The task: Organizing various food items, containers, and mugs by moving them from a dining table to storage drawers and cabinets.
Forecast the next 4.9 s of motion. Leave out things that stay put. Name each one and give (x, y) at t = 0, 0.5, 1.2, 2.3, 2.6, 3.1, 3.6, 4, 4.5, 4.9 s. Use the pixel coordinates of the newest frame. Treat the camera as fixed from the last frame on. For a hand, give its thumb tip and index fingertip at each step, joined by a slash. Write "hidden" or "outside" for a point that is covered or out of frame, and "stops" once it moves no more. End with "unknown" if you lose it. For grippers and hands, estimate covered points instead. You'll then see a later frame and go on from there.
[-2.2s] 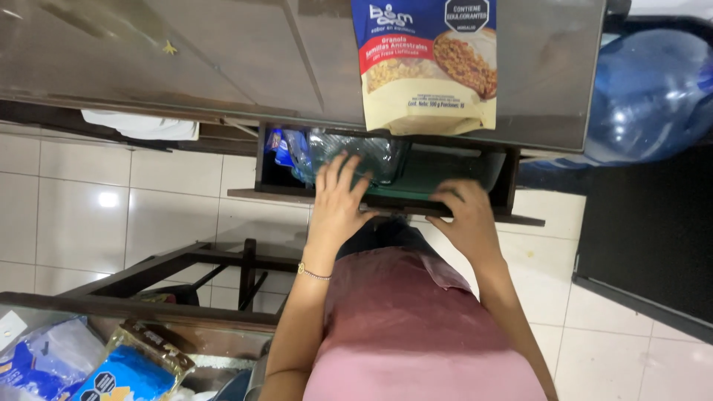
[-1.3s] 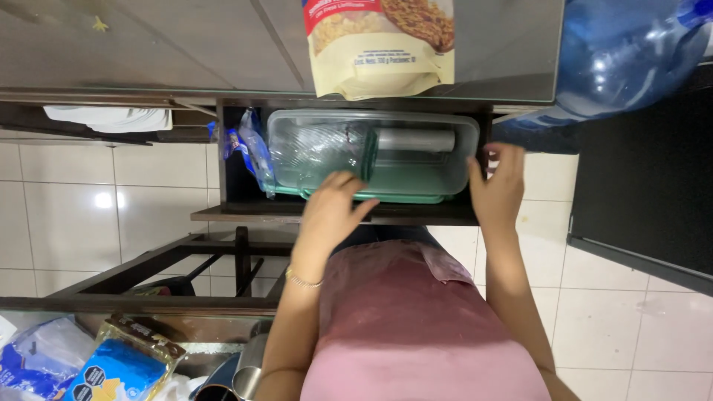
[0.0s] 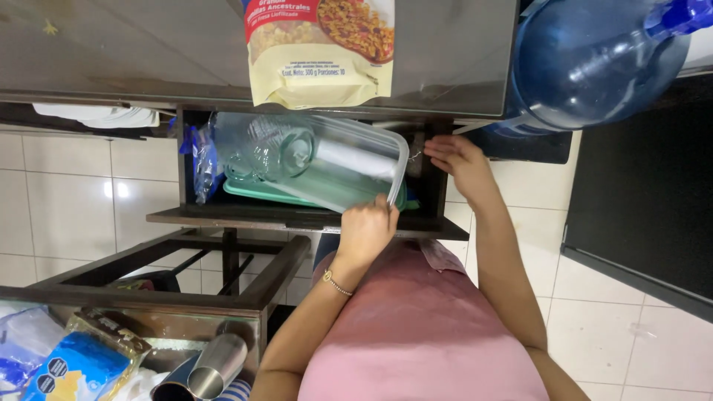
steel thermos with black lid: hidden hidden hidden (396, 131) (395, 135) (417, 145) (425, 148) (419, 148) (420, 197) (426, 208)
left hand: (392, 204)/(382, 211) (390, 206)/(380, 212) (392, 206)/(383, 213) (379, 213)/(373, 217) (378, 210)/(368, 206) (376, 210)/(369, 210) (375, 211)/(368, 211) (376, 209)/(367, 208) (373, 208)/(367, 209) (370, 209)/(363, 213)
right hand: (446, 153)/(436, 139) (392, 120)/(391, 118) (382, 123)/(391, 108) (400, 139)/(427, 121) (405, 140)/(427, 130) (419, 163)/(448, 136) (436, 172)/(460, 148) (420, 184)/(413, 152) (427, 237)/(418, 204) (442, 253)/(432, 219)

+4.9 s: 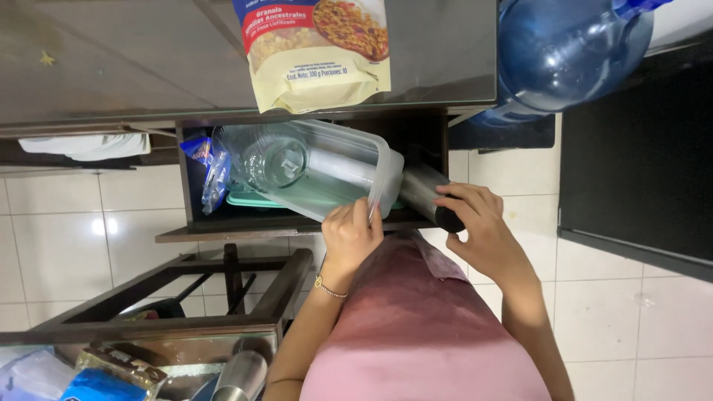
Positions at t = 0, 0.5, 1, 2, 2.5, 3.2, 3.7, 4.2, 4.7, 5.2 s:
clear plastic container: (310, 168) (307, 167) (307, 172) (310, 170) (314, 162) (325, 148) (315, 145) (293, 141) stops
steel thermos with black lid: (430, 195) (435, 185) (434, 185) (446, 190) (501, 198) (480, 189) (441, 174) (384, 163) (383, 140) (385, 139)
green plastic lid: (263, 199) (263, 199) (263, 199) (263, 199) (263, 199) (263, 199) (263, 199) (274, 202) (286, 193) (292, 194)
left hand: (375, 202)/(368, 207) (376, 205)/(369, 206) (373, 205)/(366, 206) (369, 203)/(363, 205) (410, 182)/(392, 172) (424, 137)/(422, 123) (386, 183)/(395, 152) (293, 198)/(285, 180) (322, 191)/(319, 171) (312, 196)/(310, 177)
right hand: (451, 237)/(437, 204) (453, 210)/(444, 159) (419, 193)/(465, 154) (442, 204)/(479, 165) (523, 208)/(567, 169) (498, 195)/(535, 157) (467, 175)/(493, 134) (432, 150)/(432, 144) (412, 139)/(434, 130) (420, 143)/(437, 118)

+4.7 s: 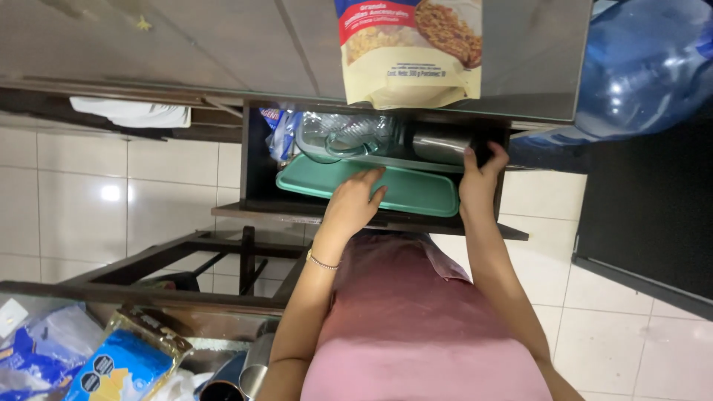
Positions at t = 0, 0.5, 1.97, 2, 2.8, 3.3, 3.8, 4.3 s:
dark wooden drawer: (373, 175) (373, 175) (376, 161) (376, 157) (355, 130) (313, 145) hidden hidden
steel thermos with black lid: (448, 146) (454, 145) (443, 126) (443, 126) hidden hidden hidden hidden
green plastic lid: (368, 186) (369, 187) (370, 162) (370, 162) hidden hidden hidden hidden
left hand: (384, 188)/(382, 168) (374, 192)/(373, 173) (355, 205)/(352, 192) (355, 199)/(352, 186) (361, 127)/(325, 111) (291, 211)/(288, 211) (249, 296)/(246, 302) (218, 331)/(218, 326)
right hand: (472, 149)/(494, 142) (483, 153)/(504, 131) (412, 213)/(410, 199) (413, 207)/(411, 194) (406, 142)/(421, 146) (329, 190)/(317, 176) (225, 287)/(221, 281) (195, 322)/(199, 315)

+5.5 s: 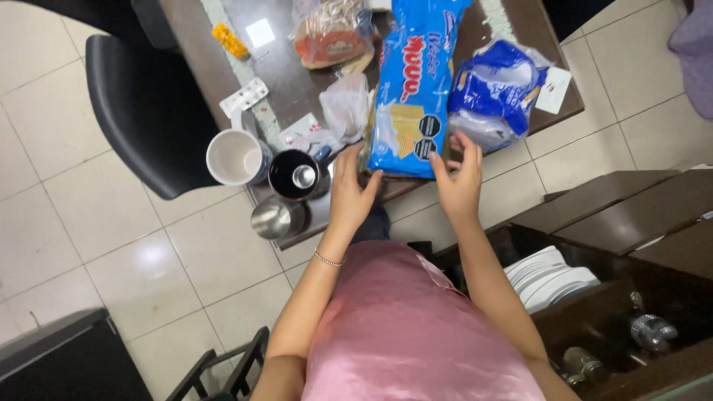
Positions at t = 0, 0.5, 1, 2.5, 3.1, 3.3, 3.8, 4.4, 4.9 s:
blue wafer package: (414, 84) (416, 93) (411, 135) (358, 342) (236, 400) outside outside (220, 387) (228, 390)
left hand: (379, 173)/(360, 142) (403, 155)/(371, 104) (407, 171)/(386, 136) (319, 383)/(358, 315) outside outside outside (261, 383)/(254, 398) outside
right hand: (433, 155)/(451, 133) (419, 139)/(427, 128) (420, 185)/(434, 155) (359, 370)/(368, 365) outside outside outside outside outside

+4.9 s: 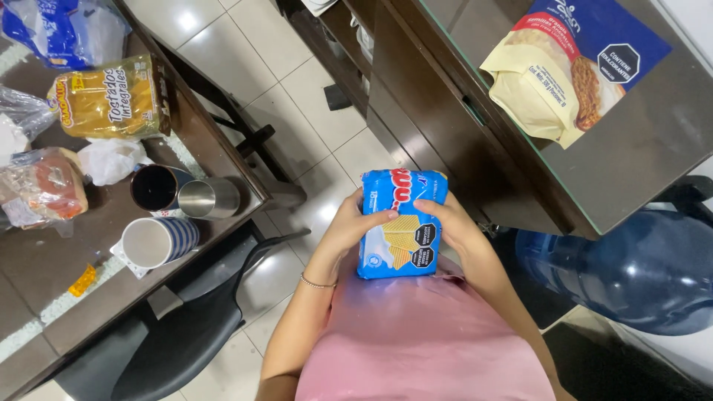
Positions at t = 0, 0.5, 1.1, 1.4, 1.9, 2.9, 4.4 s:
blue wafer package: (401, 223) (431, 210) (602, 212) (697, 163) outside outside outside
blue and cream granola bag: (572, 67) (572, 67) (572, 67) (572, 67) (572, 67) (572, 67) (665, 19)
left hand: (395, 215)/(387, 192) (426, 185)/(428, 172) (633, 180)/(620, 162) (679, 189)/(703, 108) (669, 159)/outside (612, 119)/(624, 94) (620, 60)/outside
right hand: (415, 204)/(412, 184) (450, 221)/(458, 190) (630, 229)/(625, 208) outside/(703, 160) outside outside (665, 134)/outside

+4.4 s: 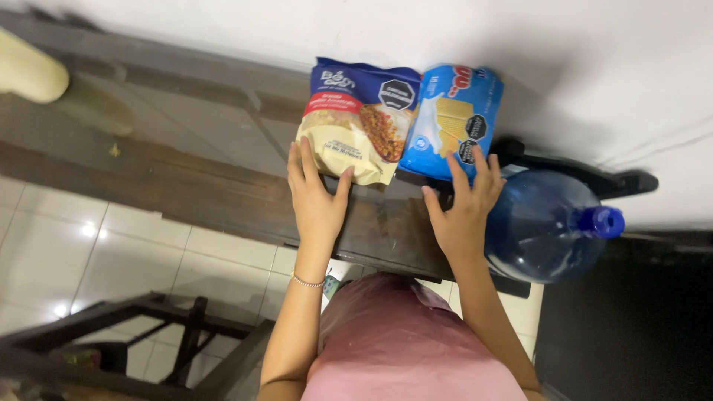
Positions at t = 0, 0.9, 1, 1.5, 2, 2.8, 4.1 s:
blue wafer package: (451, 123) (465, 117) stops
blue and cream granola bag: (359, 120) (348, 149) stops
yellow bag of toast: outside outside outside outside outside outside (92, 382)
left hand: (351, 171)/(302, 136) (277, 384)/(260, 380) outside outside outside outside outside
right hand: (427, 190)/(448, 158) (294, 353)/(300, 352) (270, 400)/(289, 391) outside outside outside (143, 362)/(136, 340)

